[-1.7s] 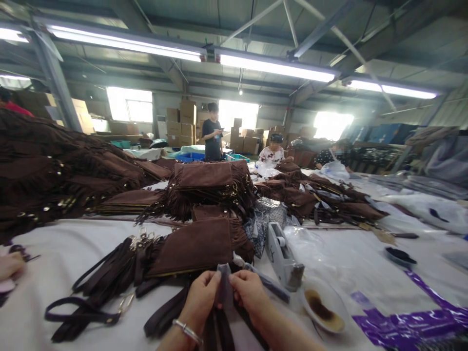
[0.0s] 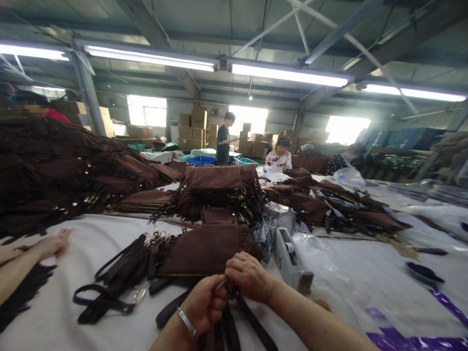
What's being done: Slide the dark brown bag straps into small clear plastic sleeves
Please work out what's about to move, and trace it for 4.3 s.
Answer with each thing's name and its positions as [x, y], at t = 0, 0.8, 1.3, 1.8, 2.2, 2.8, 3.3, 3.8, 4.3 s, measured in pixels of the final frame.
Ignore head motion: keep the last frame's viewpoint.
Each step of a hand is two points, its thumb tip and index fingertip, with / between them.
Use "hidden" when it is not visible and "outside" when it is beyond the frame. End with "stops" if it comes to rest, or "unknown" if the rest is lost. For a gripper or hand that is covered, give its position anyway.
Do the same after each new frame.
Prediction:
dark brown bag strap: [227, 320] [227, 302] [228, 310] [230, 318] [231, 325] [231, 328] [232, 330] [233, 334] [233, 334]
small clear plastic sleeve: [222, 285] [229, 282] [228, 284] [227, 286] [227, 288] [224, 286] [226, 294] [228, 299] [226, 300]
piece of clear tape: hidden hidden [305, 258] [312, 271] [240, 286] [225, 284] [226, 291] [228, 297] [226, 296]
right hand: [229, 279]/[229, 280] [301, 256]/[304, 266] [311, 266]/[313, 269] [319, 281]/[317, 284] [248, 290]/[247, 297] [230, 283]/[230, 290] [235, 296]/[232, 295] [235, 299]/[233, 297] [233, 301]/[232, 300]

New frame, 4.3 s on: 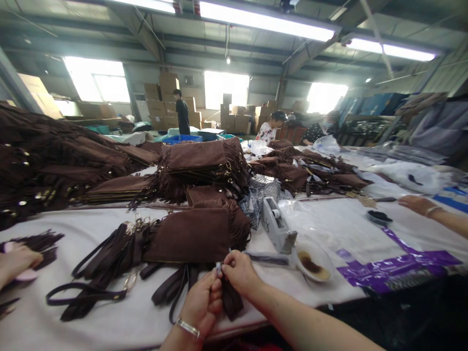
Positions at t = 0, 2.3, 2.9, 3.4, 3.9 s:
brown fringed suede bag: [195, 235] hidden [199, 155] stops
dark brown bag strap: hidden hidden hidden [187, 271] [200, 272]
dark brown wrist strap with gold clasp: hidden hidden hidden [236, 269] [235, 280]

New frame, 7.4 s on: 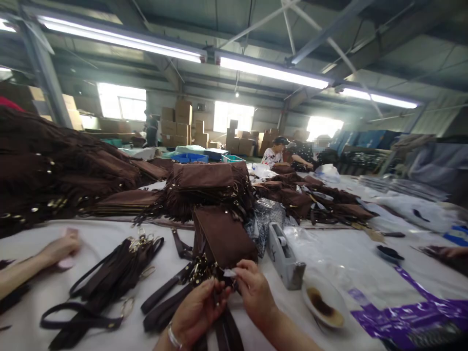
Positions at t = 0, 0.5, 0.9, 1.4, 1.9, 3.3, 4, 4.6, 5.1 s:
dark brown bag strap: [222, 307] [220, 311] [219, 308] [219, 308] [216, 310] [219, 304] [206, 286] [211, 283] [212, 278]
small clear plastic sleeve: [229, 275] [227, 288] [224, 289] [230, 292] [230, 305] [222, 304] [207, 280] [213, 274] [212, 269]
left hand: [216, 282]/[216, 284] [218, 281]/[219, 285] [219, 282]/[221, 286] [219, 283]/[220, 285] [219, 276]/[215, 286] [219, 289]/[213, 299] [210, 264]/[205, 271] [220, 260]/[215, 275] unknown
right hand: [240, 277]/[231, 276] [238, 295]/[228, 286] [235, 295]/[224, 284] [231, 281]/[227, 288] [235, 298]/[233, 306] [224, 282]/[226, 299] [214, 275]/[215, 284] [217, 274]/[217, 285] unknown

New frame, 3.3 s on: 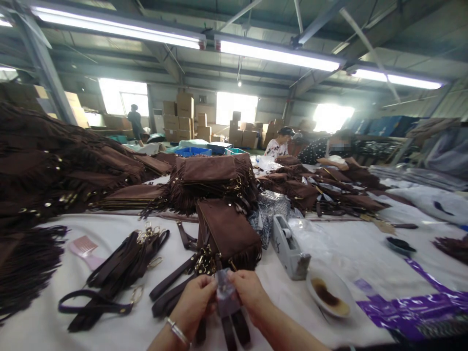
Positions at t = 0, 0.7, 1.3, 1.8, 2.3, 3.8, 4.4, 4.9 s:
dark brown bag strap: [223, 292] [210, 275] [215, 273] [216, 268] [217, 264] hidden hidden [219, 274]
small clear plastic sleeve: [226, 292] [211, 270] [217, 264] [216, 260] [216, 256] hidden hidden [218, 260]
piece of clear tape: hidden hidden hidden hidden hidden [306, 244] [309, 251] [290, 265]
left hand: [223, 278]/[217, 288] [213, 255]/[209, 262] [223, 251]/[219, 265] unknown
right hand: [228, 272]/[231, 288] [218, 266]/[219, 274] [221, 265]/[221, 275] unknown

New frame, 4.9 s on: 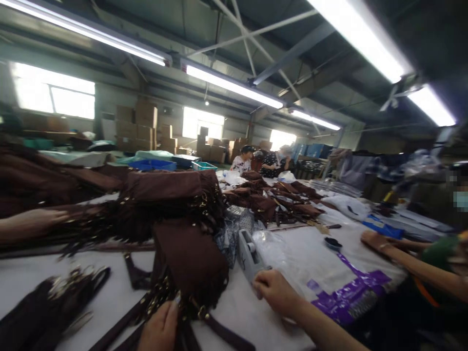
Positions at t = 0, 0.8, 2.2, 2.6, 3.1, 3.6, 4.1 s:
dark brown bag strap: [178, 317] [172, 338] [179, 343] [180, 344] [176, 340] [174, 337] [150, 344]
dark brown wrist strap with gold clasp: [228, 334] [228, 334] [228, 334] [228, 334] [228, 334] [228, 334] outside
small clear plastic sleeve: [176, 299] [170, 312] [180, 314] [180, 314] [175, 313] [173, 316] [154, 335]
piece of clear tape: [254, 284] [172, 307] [180, 310] [182, 311] [178, 308] [176, 310] [169, 315]
left hand: [177, 305]/[181, 313] [173, 318]/[176, 324] [177, 313]/[173, 333] [177, 316]/[173, 333] [177, 316]/[179, 336] [174, 314]/[173, 333] [148, 332]/[162, 336]
right hand: [258, 286]/[258, 297] [177, 306]/[180, 314] [181, 316]/[183, 325] [186, 320]/[180, 327] [183, 312]/[180, 332] [177, 307]/[168, 316] [190, 345]/[187, 347]

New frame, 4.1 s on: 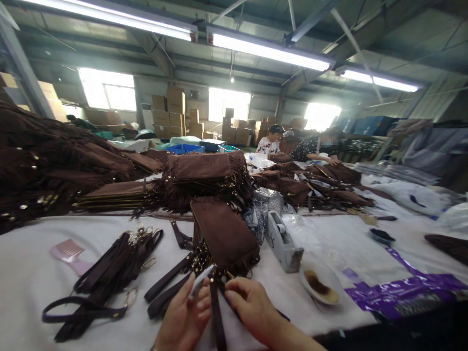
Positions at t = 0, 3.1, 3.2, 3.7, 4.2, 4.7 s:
dark brown bag strap: [197, 286] [213, 274] stops
dark brown wrist strap with gold clasp: [238, 304] [222, 290] [231, 300] [232, 308] [236, 296] [240, 284]
small clear plastic sleeve: [200, 280] [213, 271] stops
small clear plastic sleeve: hidden [266, 279] [268, 312] [257, 316] [274, 331] [278, 340]
left hand: [195, 277]/[205, 282] [232, 283]/[234, 277] [245, 289]/[248, 283] [258, 302]/[254, 306] unknown
right hand: [228, 294]/[225, 295] [265, 267]/[265, 273] [269, 305]/[259, 298] [256, 281]/[259, 295] [273, 296]/[282, 306] [269, 307]/[271, 314]

